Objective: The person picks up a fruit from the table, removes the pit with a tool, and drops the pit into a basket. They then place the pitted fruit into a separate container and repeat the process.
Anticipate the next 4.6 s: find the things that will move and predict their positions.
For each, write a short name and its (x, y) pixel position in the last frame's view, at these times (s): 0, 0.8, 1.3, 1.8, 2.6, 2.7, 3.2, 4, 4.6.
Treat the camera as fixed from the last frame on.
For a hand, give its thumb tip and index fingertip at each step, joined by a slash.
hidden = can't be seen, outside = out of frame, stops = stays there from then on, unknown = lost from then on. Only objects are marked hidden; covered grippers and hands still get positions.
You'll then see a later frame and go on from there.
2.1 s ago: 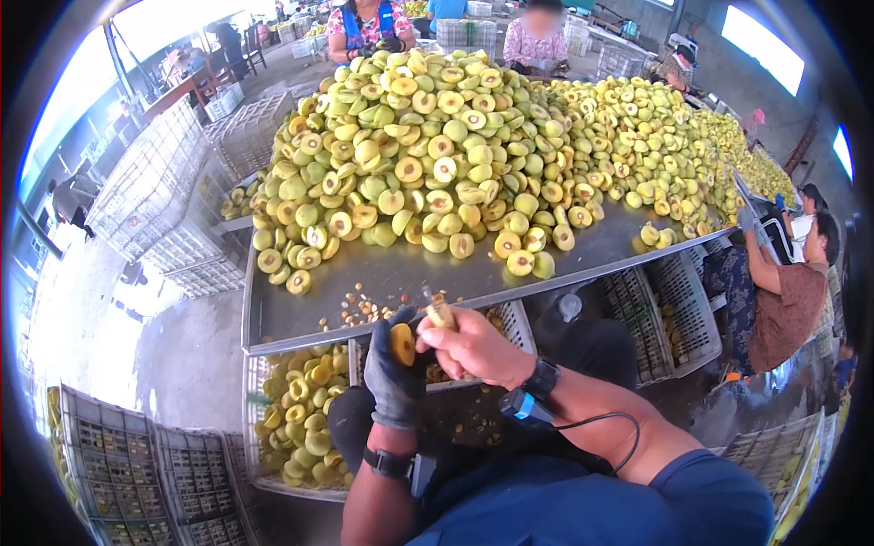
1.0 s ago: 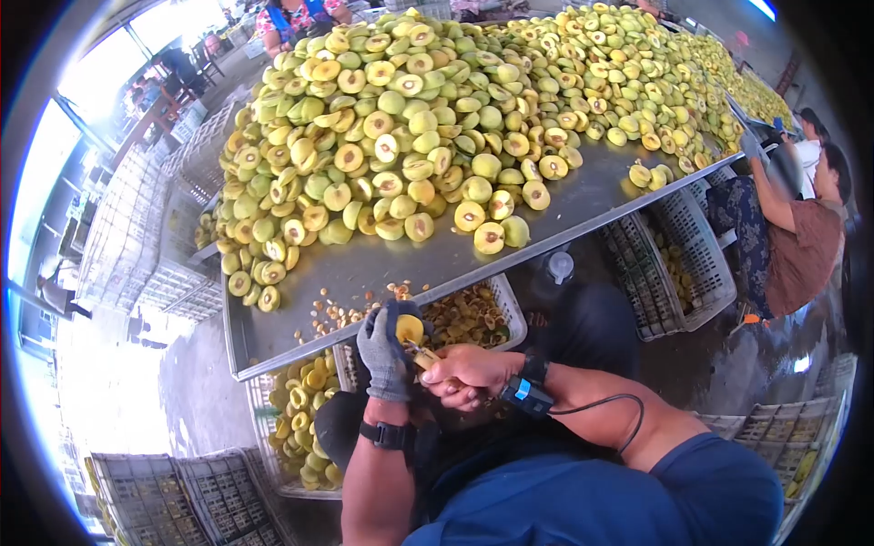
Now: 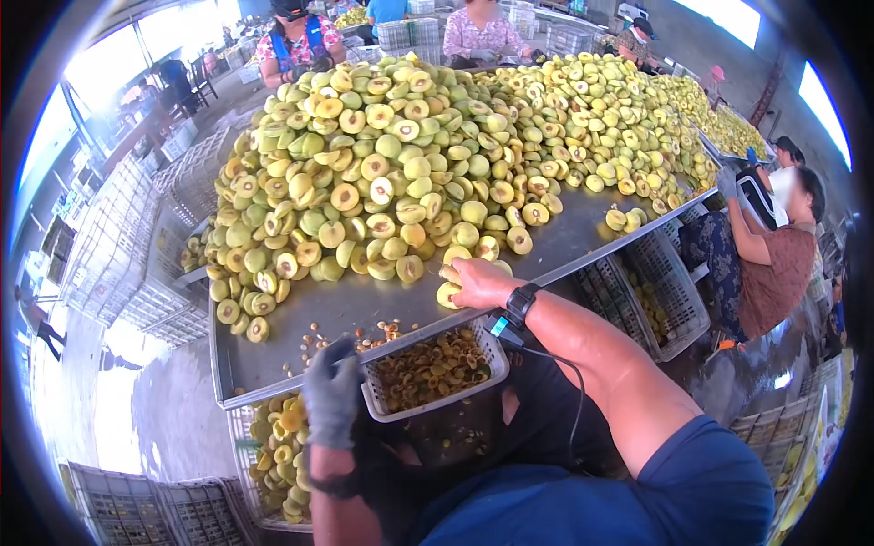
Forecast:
wooden-handled pitting tool: (451, 274) (431, 344) (434, 367) (423, 382) (425, 384) (427, 386) (431, 395) (502, 255) (428, 307)
yellow-green peach half: (449, 295) (399, 363) (394, 361) (392, 369) (402, 367) (405, 368) (432, 363) hidden hidden
green peach half: (501, 269) (501, 269) (501, 269) (501, 269) (501, 269) (501, 269) (501, 269) (497, 274) (420, 322)
left hand: (350, 359)/(347, 340) (406, 374)/(393, 358) (404, 369)/(387, 355) (404, 382)/(390, 368) (386, 353)/(401, 353) (392, 348)/(413, 349) (413, 346)/(419, 348) (241, 423)/(237, 412) (397, 357)/(382, 329)
right hand: (455, 298)/(460, 276) (419, 363)/(423, 346) (435, 382)/(438, 373) (415, 398)/(411, 401) (425, 412)/(438, 412) (427, 411)/(443, 409) (431, 417)/(442, 415) (499, 271)/(506, 256) (420, 339)/(433, 324)

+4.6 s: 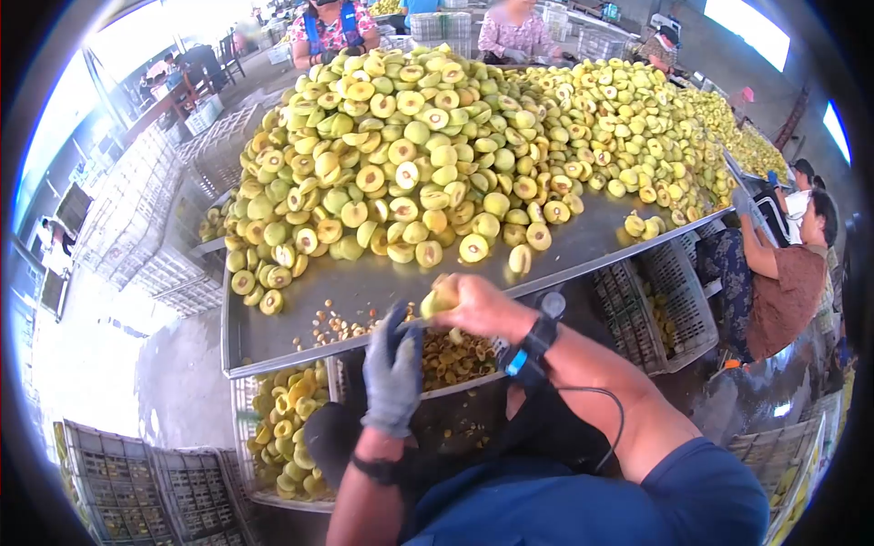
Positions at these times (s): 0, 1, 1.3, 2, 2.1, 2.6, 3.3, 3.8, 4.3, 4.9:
wooden-handled pitting tool: (445, 289) (426, 390) (419, 383) (427, 369) (428, 367) (431, 361) (435, 373) (466, 346) (527, 240) (452, 308)
green peach half: (436, 304) (411, 375) (402, 368) (413, 348) (413, 349) (416, 345) (421, 354) (392, 332) hidden hidden
yellow peach half: (520, 259) (520, 259) (520, 259) (520, 259) (520, 259) (520, 259) (520, 259) (520, 259) (516, 257) (435, 328)
left hand: (410, 336)/(398, 308) (391, 364)/(398, 349) (380, 347)/(397, 339) (401, 335)/(409, 327) (402, 328)/(417, 327) (403, 324)/(423, 319) (414, 329)/(432, 333) (380, 312)/(387, 304) (255, 368)/(253, 361) (423, 348)/(424, 318)
right hand: (435, 320)/(449, 307) (419, 415)/(428, 422) (422, 409)/(432, 409) (420, 396)/(440, 396) (424, 394)/(443, 393) (430, 387)/(435, 392) (433, 395)/(454, 398) (461, 363)/(472, 371) (528, 256)/(536, 255) (443, 334)/(452, 310)

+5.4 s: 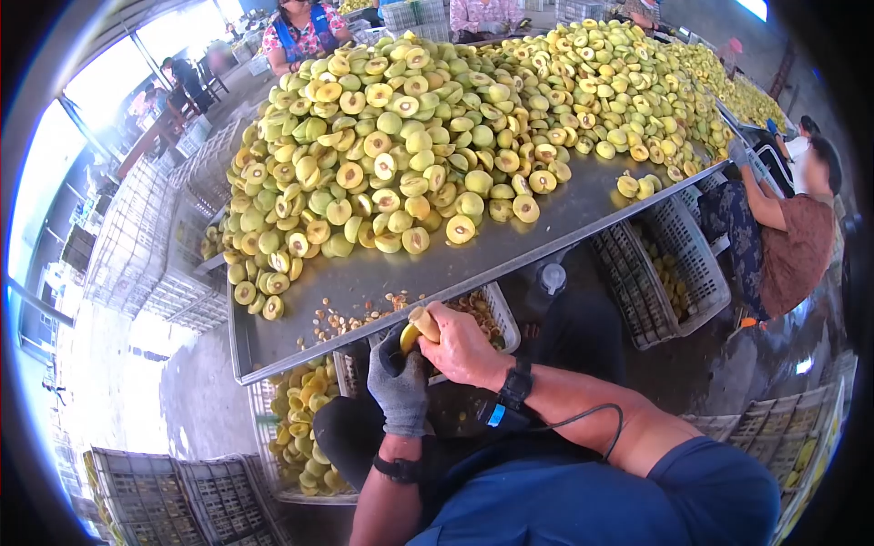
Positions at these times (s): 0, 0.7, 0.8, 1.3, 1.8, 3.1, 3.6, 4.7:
wooden-handled pitting tool: (425, 324) (421, 343) (421, 346) (409, 347) (416, 366) (444, 309) (448, 301) (427, 336)
yellow peach half: (410, 337) (395, 333) (397, 335) (387, 337) (400, 351) hidden hidden hidden
yellow-green peach half: (388, 243) (388, 243) (388, 243) (388, 243) (388, 243) (405, 236) (418, 319) (404, 327)
left hand: (413, 352)/(402, 333) (398, 347)/(384, 332) (398, 347)/(385, 333) (391, 349)/(378, 336) (375, 333)/(394, 331) (406, 246)/(404, 226) (416, 337)/(411, 301) (417, 334)/(400, 315)
right hand: (419, 339)/(426, 319) (427, 360)/(433, 347) (423, 366)/(427, 355) (414, 361)/(417, 347) (413, 392)/(427, 394) (439, 321)/(443, 325) (435, 315)/(433, 319) (428, 351)/(424, 348)

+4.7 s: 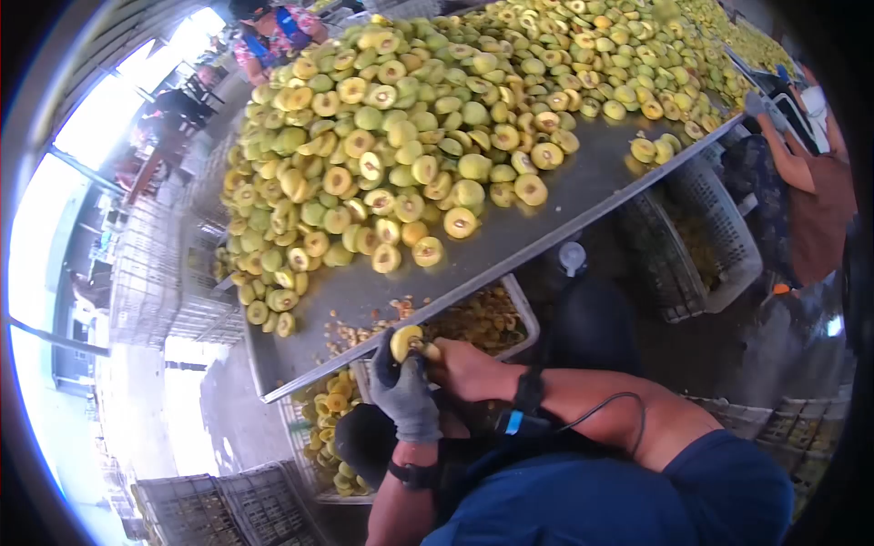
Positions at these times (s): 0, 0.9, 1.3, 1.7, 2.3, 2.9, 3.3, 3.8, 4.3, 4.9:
wooden-handled pitting tool: (429, 351) (422, 365) (426, 362) (425, 375) (431, 382) (431, 366) (443, 346) (429, 349) (425, 359) (428, 359)
yellow-green peach half: (406, 343) (391, 362) (403, 356) (404, 365) (417, 368) (327, 373) hidden hidden hidden hidden
yellow peach half: hidden hidden hidden hidden hidden hidden (280, 265) (316, 282) (405, 352) (406, 354)
left hand: (416, 352)/(397, 334) (381, 347)/(387, 335) (391, 347)/(396, 336) (389, 349)/(402, 345) (397, 347)/(418, 342) (302, 355)/(319, 351) (285, 269)/(275, 259) (319, 288)/(305, 287) (407, 364)/(394, 348) (404, 363)/(397, 353)
right hand: (430, 368)/(428, 363) (420, 383)/(411, 378) (431, 388)/(426, 387) (431, 405)/(434, 406) (432, 408)/(450, 408) (430, 388)/(445, 389) (438, 366)/(450, 371) (424, 369)/(427, 369) (431, 379)/(431, 365) (434, 379)/(432, 366)

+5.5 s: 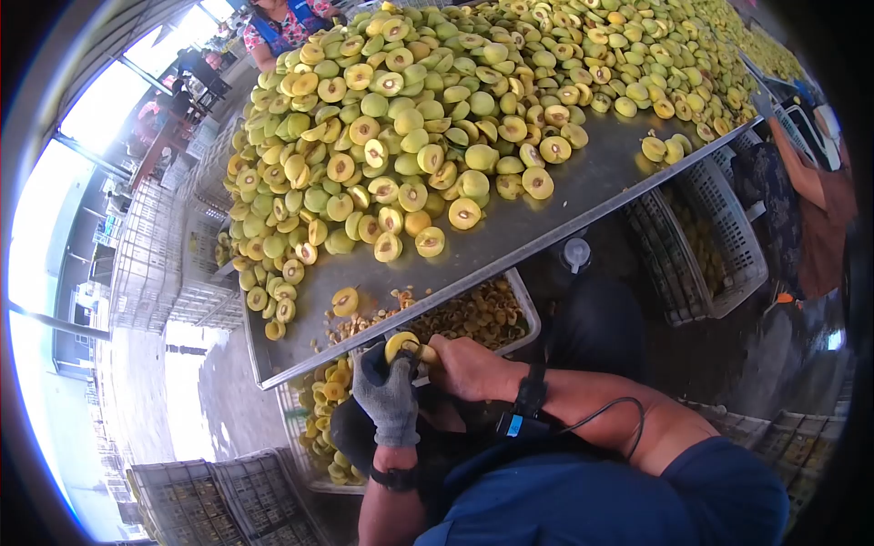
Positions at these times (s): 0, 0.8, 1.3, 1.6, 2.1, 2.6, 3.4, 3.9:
wooden-handled pitting tool: (425, 354) (425, 375) (436, 352) (429, 349) (429, 359) (418, 338) (414, 384) hidden
golden peach half: (344, 302) (344, 302) (344, 302) (344, 302) (344, 302) (369, 311) (384, 377) (370, 387)
left hand: (406, 351)/(393, 347) (359, 341)/(370, 334) (268, 357)/(259, 356) (280, 324)/(271, 323) (279, 365)/(271, 359) (366, 319)/(361, 299) (383, 389)/(366, 375) (368, 404)/(351, 389)
right hand: (424, 372)/(432, 360) (427, 401)/(447, 400) (432, 373)/(447, 379) (424, 368)/(435, 371) (426, 379)/(431, 379) (416, 356)/(419, 350) (413, 406)/(405, 408) (406, 421)/(397, 419)

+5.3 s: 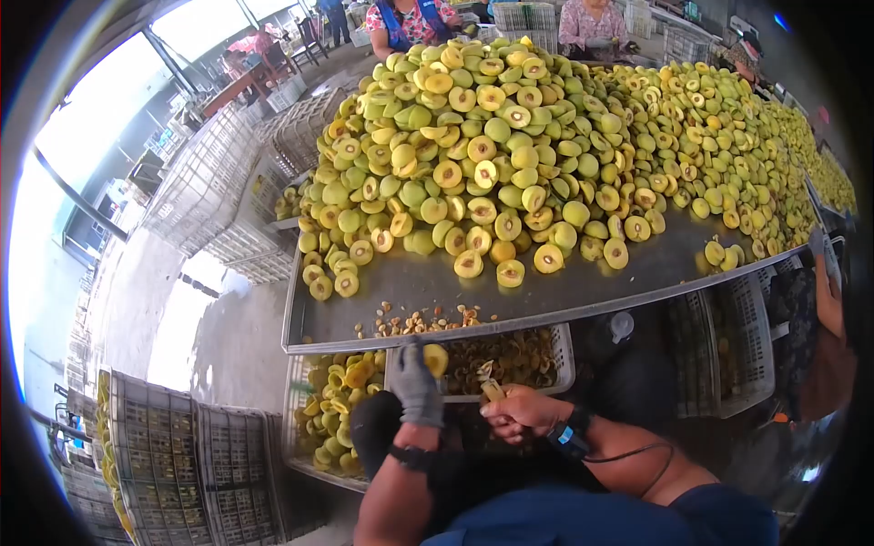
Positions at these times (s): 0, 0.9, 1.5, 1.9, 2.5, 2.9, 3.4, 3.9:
wooden-handled pitting tool: (490, 388) (481, 363) (477, 363) (478, 374) (487, 390) (513, 364) (495, 355) (501, 349)
yellow peach half: hidden (391, 260) (458, 344) (460, 355) (471, 355) hidden hidden hidden
yellow-green peach half: hidden hidden (393, 248) (393, 248) (393, 248) (393, 248) (397, 245) (477, 328)
left hand: (411, 341)/(419, 338) (387, 263)/(375, 246) (459, 354)/(453, 337) (447, 361)/(448, 347) (465, 339)/(466, 331) (328, 344)/(327, 346) (400, 251)/(390, 229) (468, 334)/(468, 307)
right hand: (483, 407)/(502, 414) (470, 379)/(478, 386) (474, 380)/(474, 370) (470, 394)/(463, 397) (480, 419)/(497, 418) (498, 377)/(509, 386) (482, 369)/(490, 374) (491, 369)/(491, 373)

